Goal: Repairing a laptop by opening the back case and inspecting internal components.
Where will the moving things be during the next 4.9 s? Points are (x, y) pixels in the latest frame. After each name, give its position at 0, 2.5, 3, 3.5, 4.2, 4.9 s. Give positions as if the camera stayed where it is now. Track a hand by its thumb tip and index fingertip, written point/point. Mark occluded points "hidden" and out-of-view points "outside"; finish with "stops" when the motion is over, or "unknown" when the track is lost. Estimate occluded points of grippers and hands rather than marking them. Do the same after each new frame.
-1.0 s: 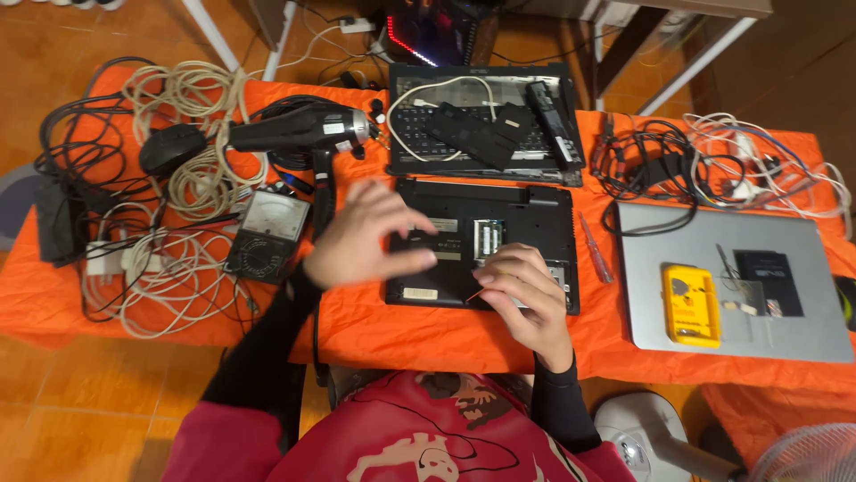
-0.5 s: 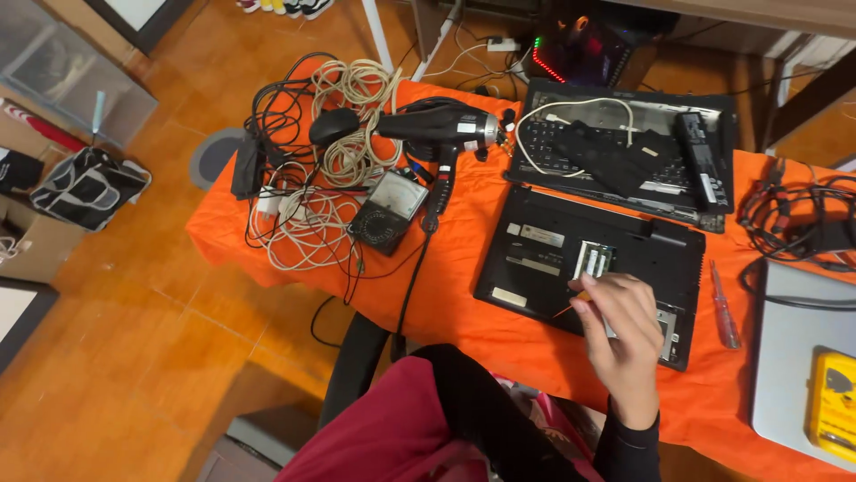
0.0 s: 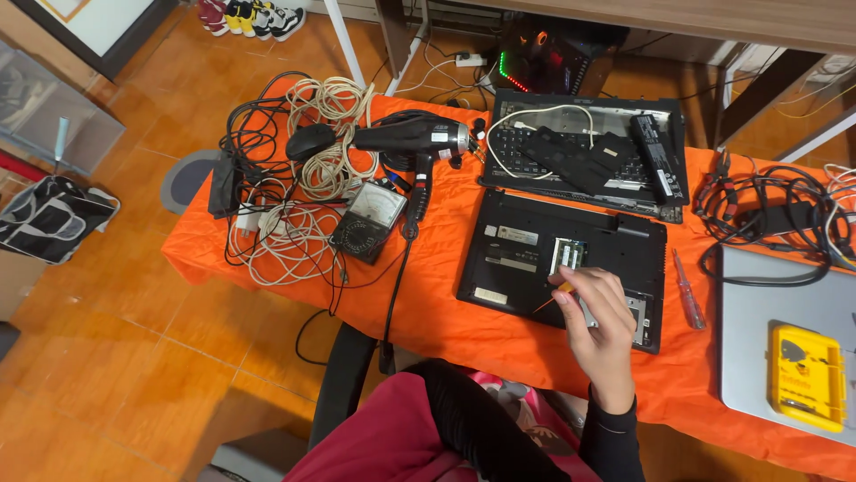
yellow and red screwdriver: (559, 292) hidden hidden hidden (568, 335) (577, 331)
right hand: (556, 290)/(560, 267) (570, 316)/(576, 293) (578, 323)/(579, 303) (564, 340)/(567, 326) (553, 344)/(562, 328) (572, 329)/(574, 315)

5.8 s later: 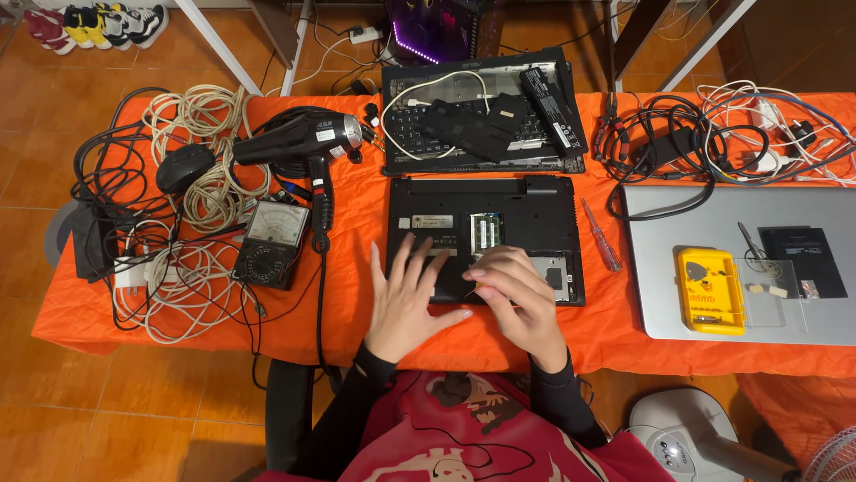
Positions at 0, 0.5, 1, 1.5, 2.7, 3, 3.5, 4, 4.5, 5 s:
right hand: (475, 286)/(474, 270) (477, 297)/(480, 281) (470, 304)/(472, 292) stops

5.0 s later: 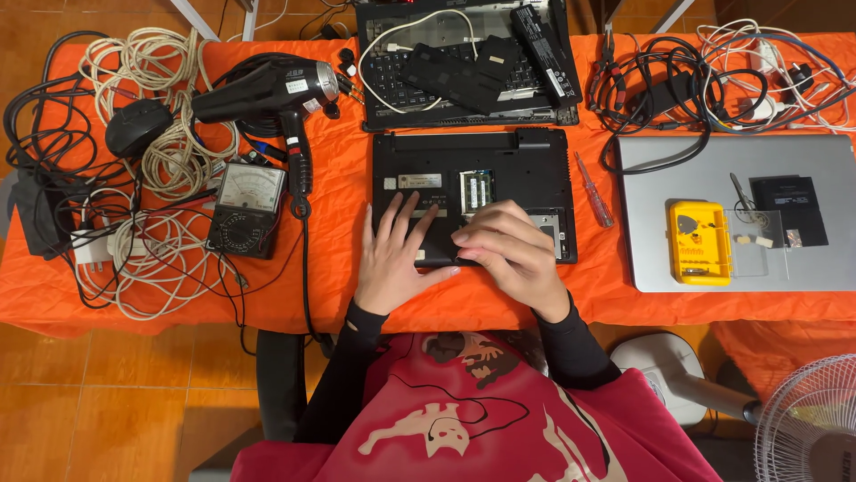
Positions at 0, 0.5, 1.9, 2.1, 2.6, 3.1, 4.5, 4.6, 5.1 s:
yellow and red screwdriver: (463, 250) (463, 247) (468, 245) (471, 244) (475, 241) (470, 237) (694, 222) (680, 230) (580, 235)
left hand: (458, 271)/(432, 208) (458, 271)/(433, 207) (457, 270)/(432, 206) (457, 271)/(432, 207) (457, 272)/(432, 207) (456, 269)/(432, 208) (443, 271)/(413, 216) (423, 255)/(393, 212) (382, 233)/(352, 207)
right hand: (459, 253)/(462, 238) (459, 246)/(459, 232) (465, 246)/(471, 231) (465, 247)/(468, 226) (461, 256)/(464, 232) (456, 252)/(455, 226) (691, 215)/(678, 201) (701, 221)/(687, 204) (588, 231)/(570, 235)

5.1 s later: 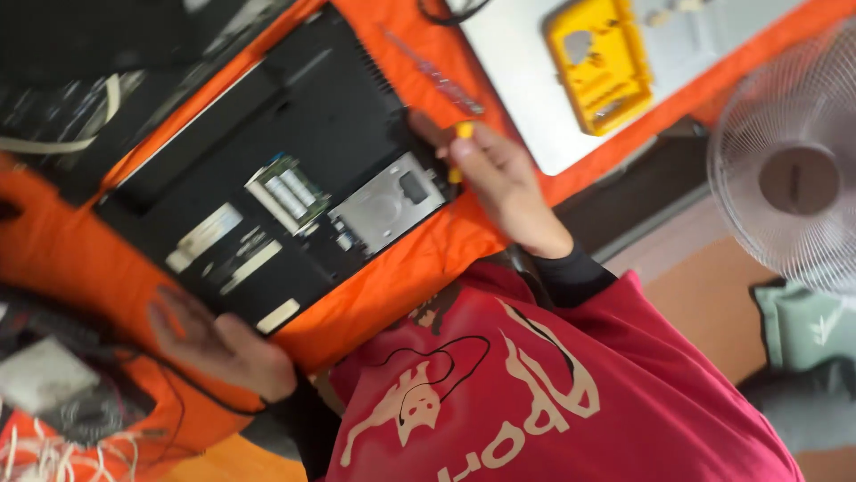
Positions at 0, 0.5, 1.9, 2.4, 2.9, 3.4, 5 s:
yellow and red screwdriver: (459, 151) (616, 176) (778, 121) (764, 104) (769, 99) (772, 95) (673, 24)
black Samsung laptop with exposed memory: (284, 190) (280, 206) (296, 224) (297, 216) (298, 212) (302, 212) (270, 206)
left hand: (220, 314)/(158, 306) (229, 301)/(178, 290) (218, 310)/(159, 302) (220, 300)/(159, 294) (224, 296)/(164, 289) (231, 295)/(168, 291) (238, 277)/(173, 256)
right hand: (465, 144)/(448, 154) (643, 181)/(609, 179) (846, 146)/(849, 132) (815, 128)/(822, 111) (821, 126)/(831, 107) (821, 122)/(834, 101) (789, 94)/(752, 78)

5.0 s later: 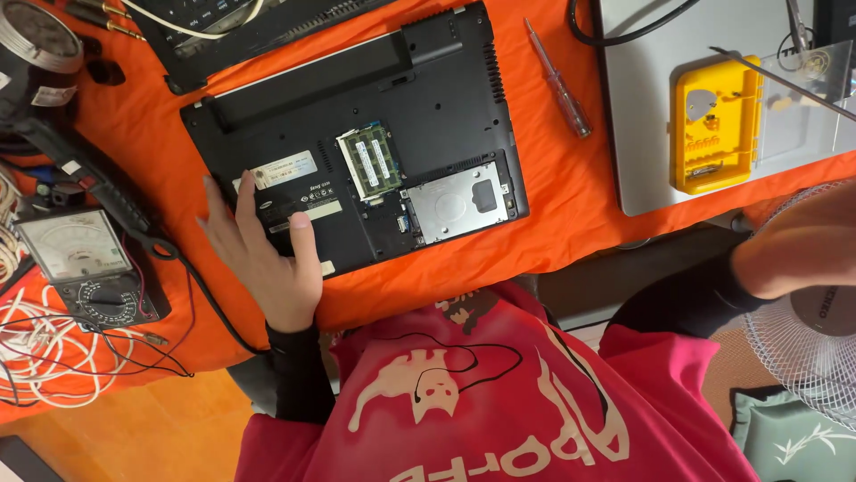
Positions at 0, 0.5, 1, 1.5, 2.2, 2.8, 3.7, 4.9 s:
yellow and red screwdriver: (796, 88) (756, 131) (709, 130) (682, 109) (662, 97) (569, 114) (545, 129) (591, 108)
black Samsung laptop with exposed memory: (361, 158) (361, 159) (357, 157) (356, 150) (354, 142) (380, 148) stops
left hand: (302, 216)/(247, 177) (304, 217)/(246, 179) (299, 213)/(232, 178) (297, 209)/(208, 181) (294, 206)/(211, 176) (309, 221)/(240, 190) (519, 236)/(542, 186) (533, 214)/(538, 154)
right hand: outside (851, 183)/(792, 148) (777, 164)/(777, 112) (770, 135)/(736, 107) (712, 121)/(712, 78) (568, 101)/(589, 65) (537, 112)/(542, 92) (568, 119)/(596, 105)

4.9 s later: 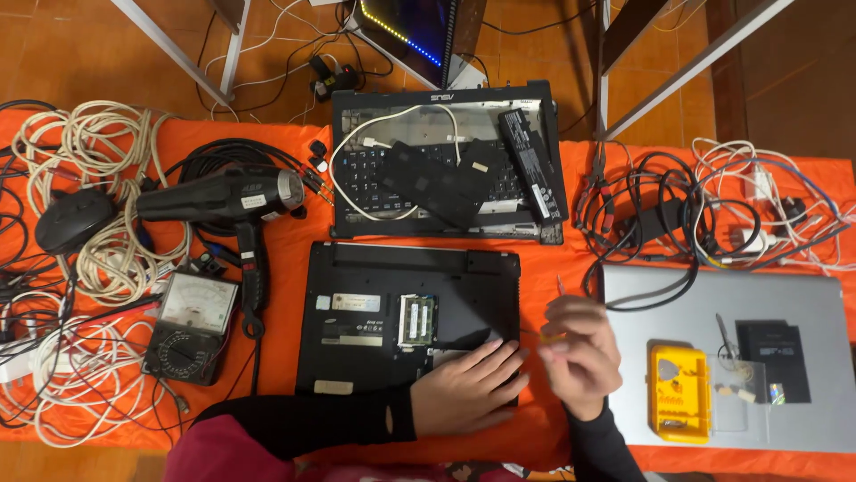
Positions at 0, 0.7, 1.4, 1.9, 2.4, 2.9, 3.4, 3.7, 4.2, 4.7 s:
yellow and red screwdriver: (551, 340) (547, 345) (565, 345) (560, 340) (564, 341) (562, 345) (560, 346) (562, 343) (574, 346) (561, 351)
left hand: (510, 418)/(522, 371) (509, 429)/(521, 388) (517, 438)/(529, 390) (514, 437)/(527, 388) stops
right hand: (539, 341)/(554, 339) (562, 343)/(567, 343) (573, 329)/(586, 326) (564, 339)/(573, 330) (575, 336)/(578, 320) (568, 337)/(574, 328) (565, 335)/(579, 328) (572, 337)/(579, 321) (565, 337)/(600, 324) (559, 336)/(578, 336)

